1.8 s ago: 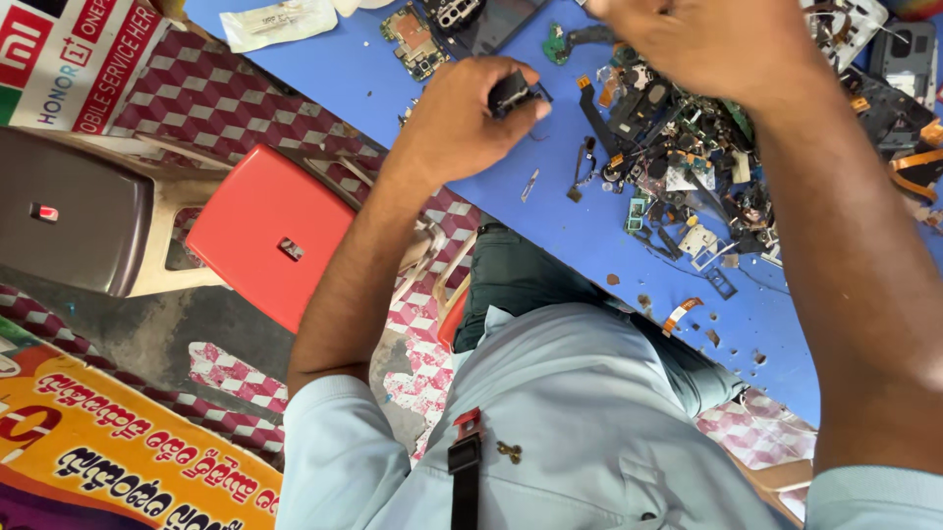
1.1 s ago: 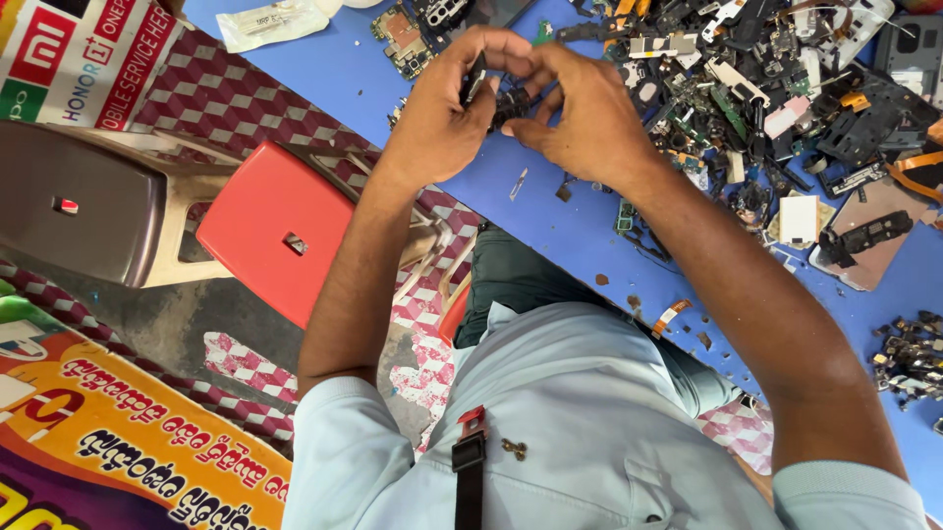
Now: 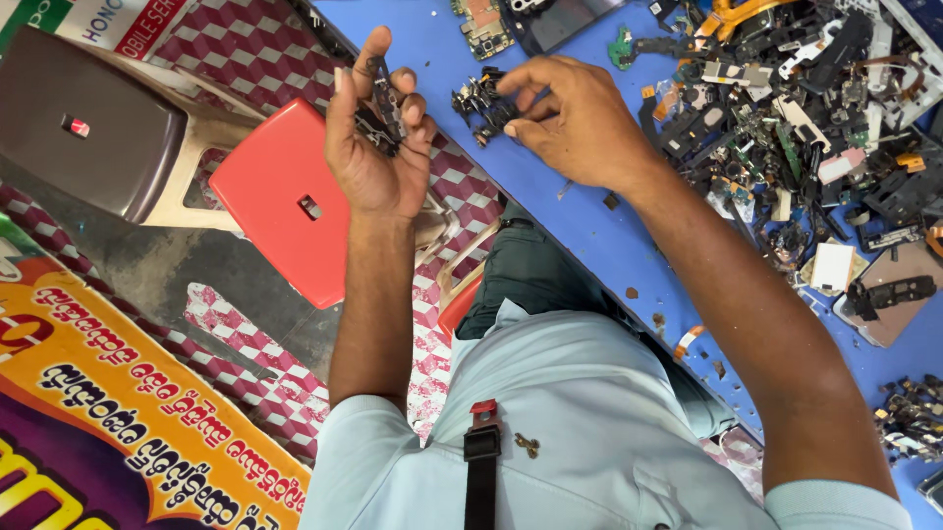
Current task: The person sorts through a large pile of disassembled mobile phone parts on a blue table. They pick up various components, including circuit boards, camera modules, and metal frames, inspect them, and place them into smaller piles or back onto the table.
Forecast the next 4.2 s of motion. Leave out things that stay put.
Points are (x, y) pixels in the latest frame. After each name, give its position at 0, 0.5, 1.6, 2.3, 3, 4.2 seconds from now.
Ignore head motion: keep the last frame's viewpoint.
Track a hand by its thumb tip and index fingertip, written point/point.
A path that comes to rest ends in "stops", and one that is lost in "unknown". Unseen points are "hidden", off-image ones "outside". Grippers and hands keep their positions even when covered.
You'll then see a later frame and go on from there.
black plastic phone speaker housing: (376, 132) (401, 136) (488, 155) (480, 143) (461, 136) (488, 127)
black and silver phone bracket: (386, 100) (416, 101) hidden hidden hidden hidden
small square component with red wire: hidden hidden (525, 90) (522, 113) (509, 109) (505, 107)
left hand: (326, 73)/(381, 35) (357, 78)/(403, 27) (487, 159)/(496, 112) (524, 126)/(516, 98) (503, 118)/(505, 101) (518, 117)/(506, 85)
right hand: (514, 131)/(506, 86) (568, 115)/(559, 93) (540, 88)/(519, 72) (539, 115)/(531, 99) (525, 107)/(522, 93) (542, 102)/(535, 87)

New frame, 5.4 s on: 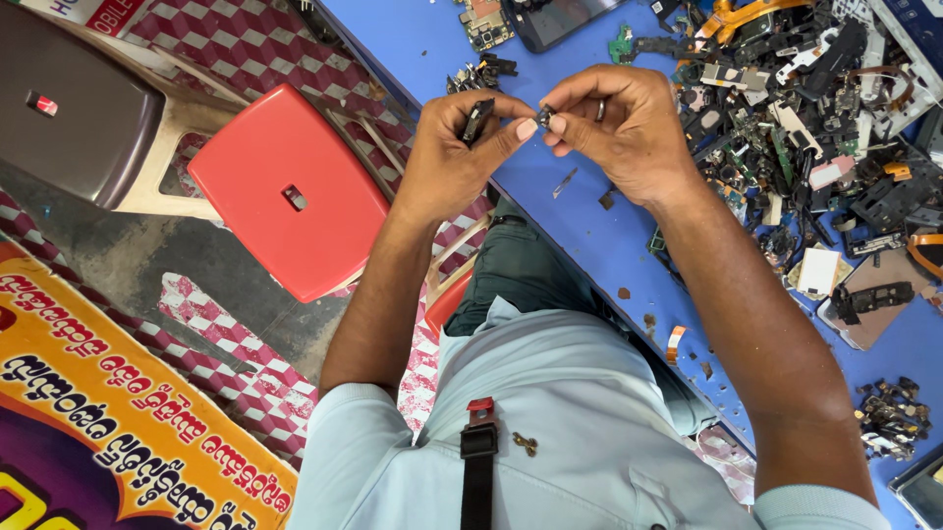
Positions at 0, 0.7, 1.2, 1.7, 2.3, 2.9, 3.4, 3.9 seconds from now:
black plastic phone speaker housing: (476, 121) (452, 100) (437, 105) (522, 130) (639, 113) (636, 104) (572, 92) (644, 114)
black and silver phone bracket: hidden hidden hidden (523, 125) (639, 114) hidden hidden hidden
small square component with red wire: (539, 118) (522, 68) stops
tiny dark flex piece: (547, 116) (572, 112) (643, 78) (618, 75) hidden hidden hidden hidden
left hand: (532, 123)/(533, 122) (505, 98)/(502, 97) (488, 102)/(480, 94) (447, 70)/(570, 47) (615, 121)/(645, 55) (628, 75)/(649, 83) (568, 47)/(589, 75) (672, 129)/(648, 126)
right hand: (552, 121)/(550, 102) (579, 109)/(583, 99) (643, 81)/(641, 57) (628, 87)/(620, 65) (646, 154)/(653, 97) (762, 205)/(780, 177) (696, 289)/(739, 260) (756, 316)/(771, 309)

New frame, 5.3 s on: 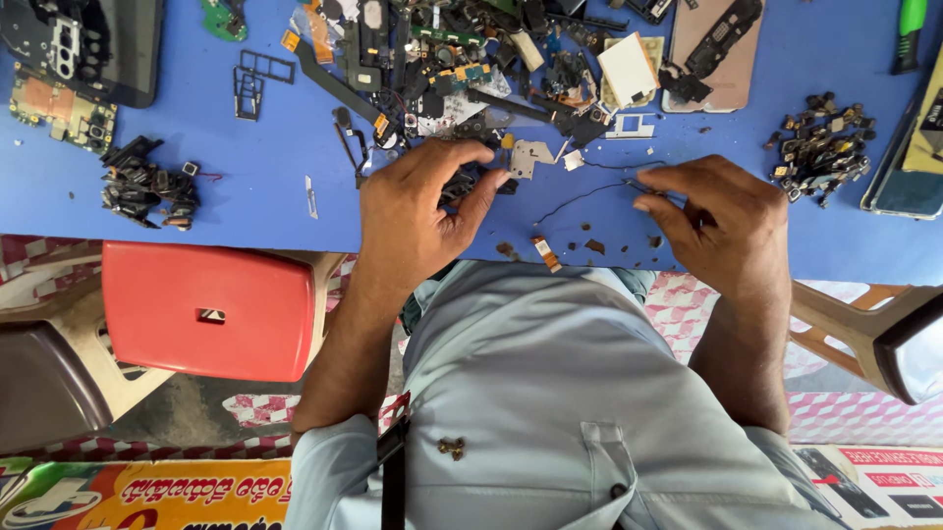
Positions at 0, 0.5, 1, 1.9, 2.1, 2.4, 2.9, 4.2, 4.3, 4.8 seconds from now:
black plastic phone speaker housing: (463, 184) (511, 187) (493, 179) (529, 148) (536, 141) (535, 153) hidden (507, 156) (507, 156) (237, 164)
left hand: (504, 173)/(487, 152) (545, 184)/(531, 166) (535, 168)/(519, 151) (552, 130)/(550, 104) (547, 141)/(545, 117) (546, 154)/(545, 130) (544, 174)/(544, 149) (532, 133)/(529, 114) (533, 133)/(531, 104) (273, 126)/(244, 90)
right hand: (634, 201)/(652, 177) (613, 131)/(627, 113) (744, 123)/(743, 132) (603, 114)/(607, 81) (609, 120)/(625, 79) (615, 127)/(588, 96) (592, 134)/(591, 115) (649, 107)/(655, 95) (658, 105)/(667, 91) (542, 159)/(536, 116)

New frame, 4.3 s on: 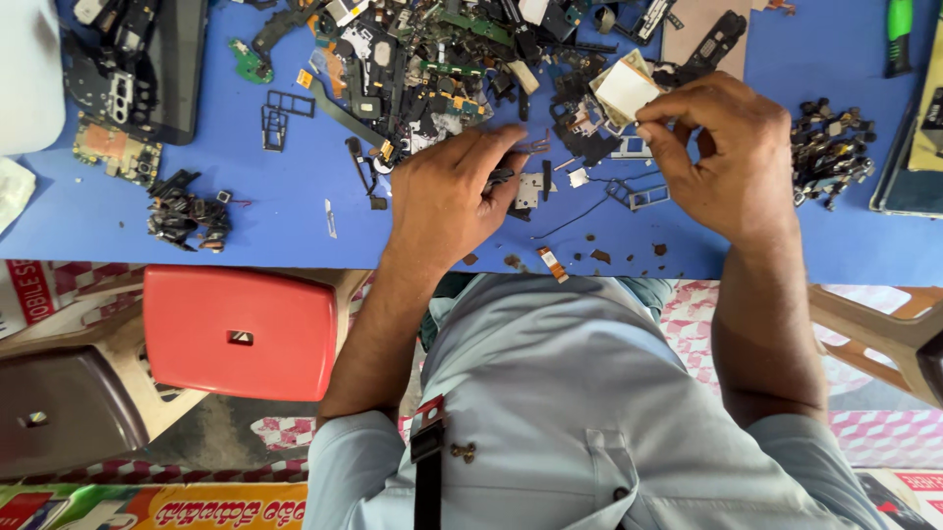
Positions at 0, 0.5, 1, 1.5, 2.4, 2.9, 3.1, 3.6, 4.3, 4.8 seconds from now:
black plastic phone speaker housing: (498, 177) (256, 197) (215, 221) (266, 227) (248, 239) (254, 211) (288, 194) (314, 176) (345, 204) (411, 145)
black and silver phone bracket: hidden hidden hidden hidden hidden (255, 212) (288, 197) (342, 181) (451, 114) (536, 100)
left hand: (521, 155)/(516, 129) (286, 162)/(262, 133) (227, 230)/(179, 183) (276, 215)/(250, 188) (259, 232)/(215, 206) (259, 228)/(218, 193) (300, 221)/(242, 181) (311, 204)/(284, 166) (348, 212)/(335, 224) (401, 168)/(393, 159)
right hand: (638, 122)/(644, 110) (531, 178)/(521, 140) (386, 308)/(308, 230) (407, 292)/(339, 212) (393, 258)/(341, 162) (304, 173)/(254, 146) (325, 182)/(271, 150) (369, 150)/(349, 125) (479, 121)/(489, 108) (566, 105)/(569, 71)

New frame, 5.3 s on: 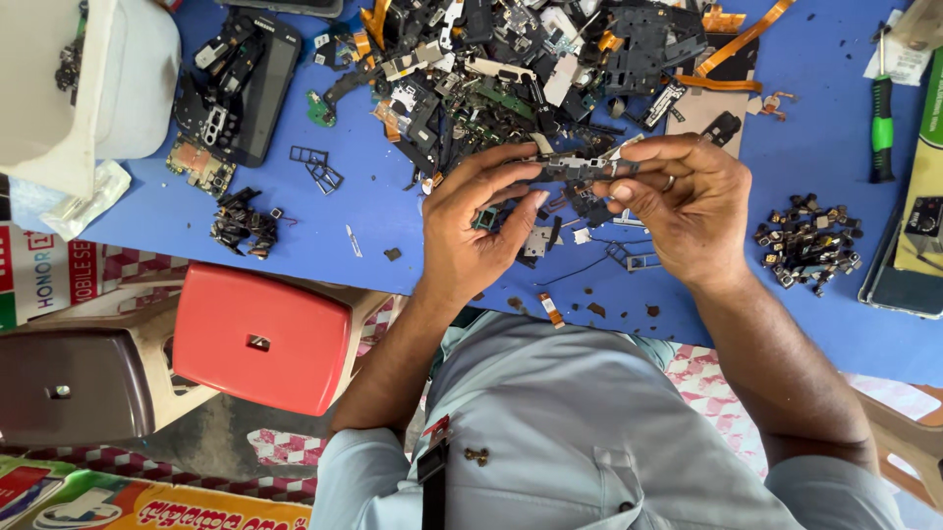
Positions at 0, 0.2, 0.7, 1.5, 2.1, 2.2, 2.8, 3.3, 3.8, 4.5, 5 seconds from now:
black plastic phone speaker housing: (557, 171) (534, 170) (553, 180) (571, 174) (552, 165) (502, 156) hidden hidden (288, 88) (250, 122) hidden
black and silver phone bracket: (597, 168) (609, 153) (570, 173) (566, 170) (551, 162) (500, 153) hidden hidden (300, 95) (255, 122) hidden
left hand: (539, 193)/(534, 162) (528, 190)/(521, 156) (541, 201)/(530, 156) (384, 175)/(333, 120) (215, 128)/(195, 115) (203, 135)/(188, 121) (195, 147)/(171, 126) (270, 150)/(228, 129) (254, 159)/(231, 141) (233, 147)/(214, 128) (242, 196)/(209, 172)
right hand: (620, 183)/(630, 152) (633, 175)/(655, 150) (604, 197)/(613, 162) (586, 197)/(604, 166) (570, 181)/(578, 151) (527, 173)/(529, 143) (297, 66)/(306, 35) (316, 57)/(313, 29) (338, 92)/(318, 70) (279, 131)/(269, 103) (471, 87)/(461, 55)

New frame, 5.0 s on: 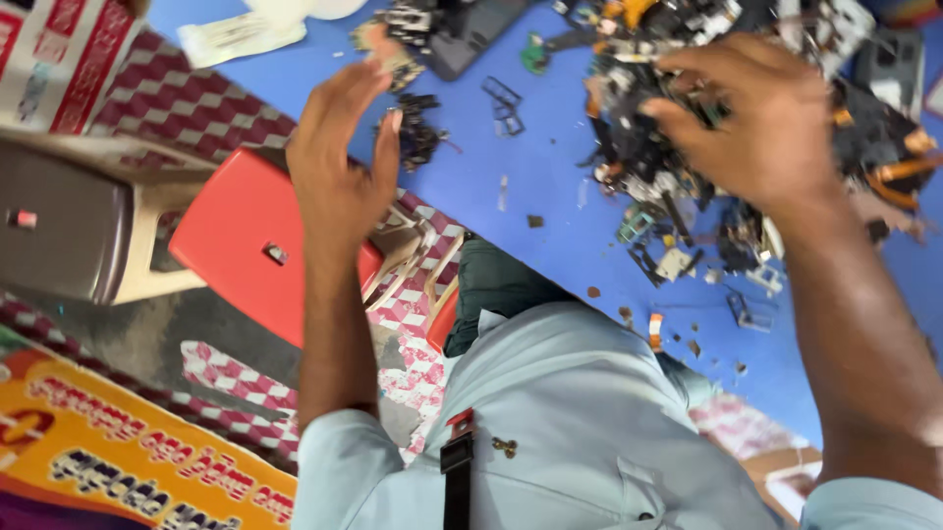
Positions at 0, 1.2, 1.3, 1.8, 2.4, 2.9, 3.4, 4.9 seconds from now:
small green circuit board: hidden hidden hidden (672, 126) (653, 131) (692, 230) hidden hidden
small dark phone component: hidden hidden hidden hidden (771, 185) (716, 221) (805, 219) hidden
left hand: (397, 115)/(387, 77) (661, 208)/(671, 176) (661, 206)/(670, 180) (658, 138)/(661, 115) (627, 152)/(648, 116) (673, 229)/(711, 196) (656, 156)/(691, 129) (632, 199)/(634, 146)
right hand: (659, 107)/(673, 75) (719, 251)/(729, 237) (722, 252)/(733, 237) (727, 214)/(704, 185) (769, 201)/(783, 166) (722, 226)/(711, 196) (821, 203)/(799, 192) (787, 213)/(772, 206)

